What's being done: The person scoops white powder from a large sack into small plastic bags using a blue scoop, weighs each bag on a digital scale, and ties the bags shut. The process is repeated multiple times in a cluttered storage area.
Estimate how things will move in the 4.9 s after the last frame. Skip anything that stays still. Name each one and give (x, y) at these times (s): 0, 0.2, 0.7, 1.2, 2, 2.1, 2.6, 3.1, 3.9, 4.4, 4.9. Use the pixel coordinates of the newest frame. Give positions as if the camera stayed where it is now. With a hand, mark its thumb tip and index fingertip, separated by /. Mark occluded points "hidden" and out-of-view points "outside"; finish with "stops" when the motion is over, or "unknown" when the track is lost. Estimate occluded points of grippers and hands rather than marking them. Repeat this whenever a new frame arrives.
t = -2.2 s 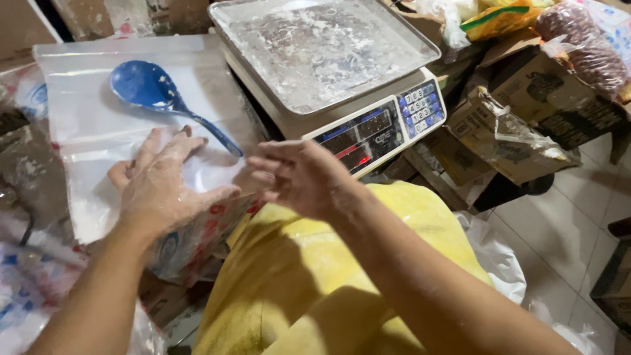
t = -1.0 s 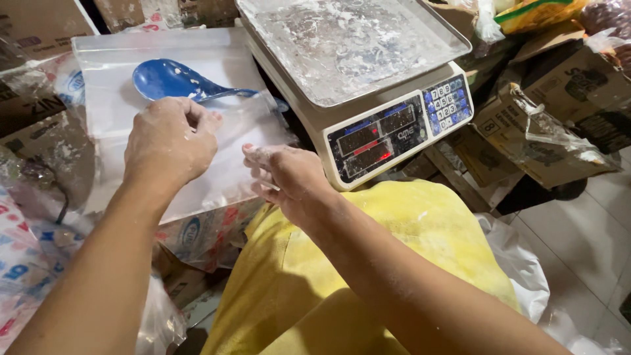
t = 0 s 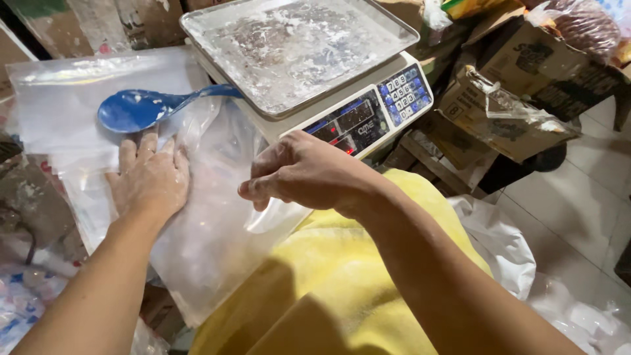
clear plastic bag: (217, 212) (229, 206) (301, 167) (407, 153) (370, 203) (371, 208) (348, 190) (344, 207) (362, 205) (382, 181) (403, 169)
left hand: (182, 156)/(174, 136) (181, 153)/(172, 136) (173, 151)/(161, 138) (158, 147)/(144, 125) (276, 156)/(267, 160) (284, 152)/(278, 158) (316, 168)/(299, 161) (351, 192)/(346, 188) (355, 159)/(345, 164) (321, 143)/(327, 140) (338, 134)/(339, 141)
right hand: (243, 191)/(257, 205) (269, 190)/(283, 204) (429, 119)/(441, 140) (505, 126)/(511, 126) (481, 175)/(492, 157) (482, 168)/(508, 139) (374, 158)/(369, 150) (348, 170)/(340, 188) (379, 154)/(355, 158) (419, 159)/(398, 149) (463, 153)/(455, 143)

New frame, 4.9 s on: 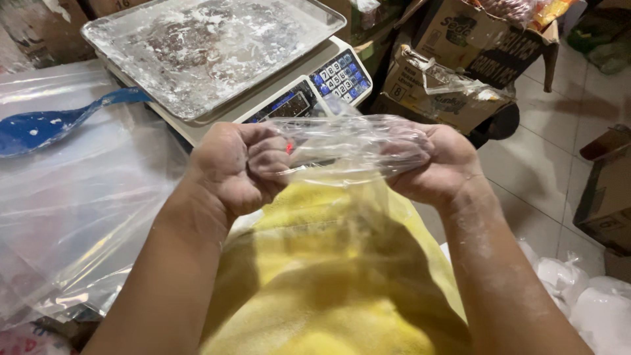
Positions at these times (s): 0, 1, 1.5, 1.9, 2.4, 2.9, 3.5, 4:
clear plastic bag: (340, 153) (328, 165) (356, 163) (334, 164) (378, 151) (374, 154) (363, 146) (414, 136)
left hand: (268, 126)/(268, 133) (267, 106)/(291, 126) (329, 167)/(300, 166) (281, 147)/(301, 145) (344, 187)/(369, 160) (333, 184)/(364, 157) (324, 172)/(326, 115) (381, 143)/(393, 110)
right hand: (398, 129)/(387, 120) (383, 140)/(360, 100) (423, 107)/(422, 102) (360, 157)/(358, 145) (397, 147)/(409, 137) (392, 157)/(399, 148) (397, 183)/(392, 134) (440, 149)/(447, 125)

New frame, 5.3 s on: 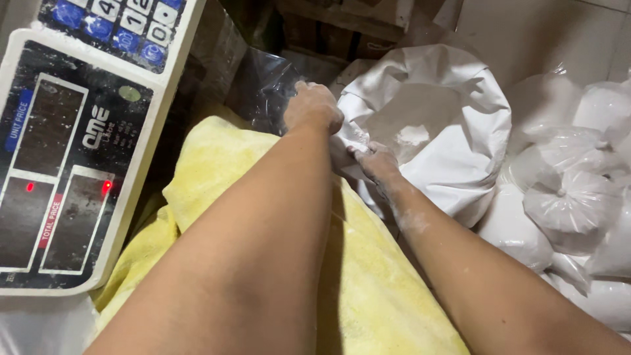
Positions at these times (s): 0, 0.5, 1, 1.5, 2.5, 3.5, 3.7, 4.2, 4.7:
clear plastic bag: (274, 91) (271, 91) (279, 79) (266, 59) (248, 51) (241, 62) (244, 55) (257, 60) (270, 55)
large white sack of powder: (424, 133) (423, 120) (418, 118) (402, 120) (409, 125) (406, 143) (407, 137) (397, 121) (394, 104)
left hand: (326, 112)/(309, 93) (367, 83)/(334, 104) (355, 109)/(332, 109) (336, 95)/(322, 89) (328, 65)/(306, 67) (327, 75)/(304, 61) (335, 82)/(294, 44) (345, 75)/(306, 46) (346, 47)/(334, 43)
right hand: (351, 152)/(363, 150) (369, 128)/(361, 129) (378, 129)/(372, 130) (377, 142)/(376, 139) (448, 180)/(440, 178) (416, 205)/(422, 186) (398, 143)/(401, 132) (379, 154)/(399, 136) (405, 135)/(436, 148)

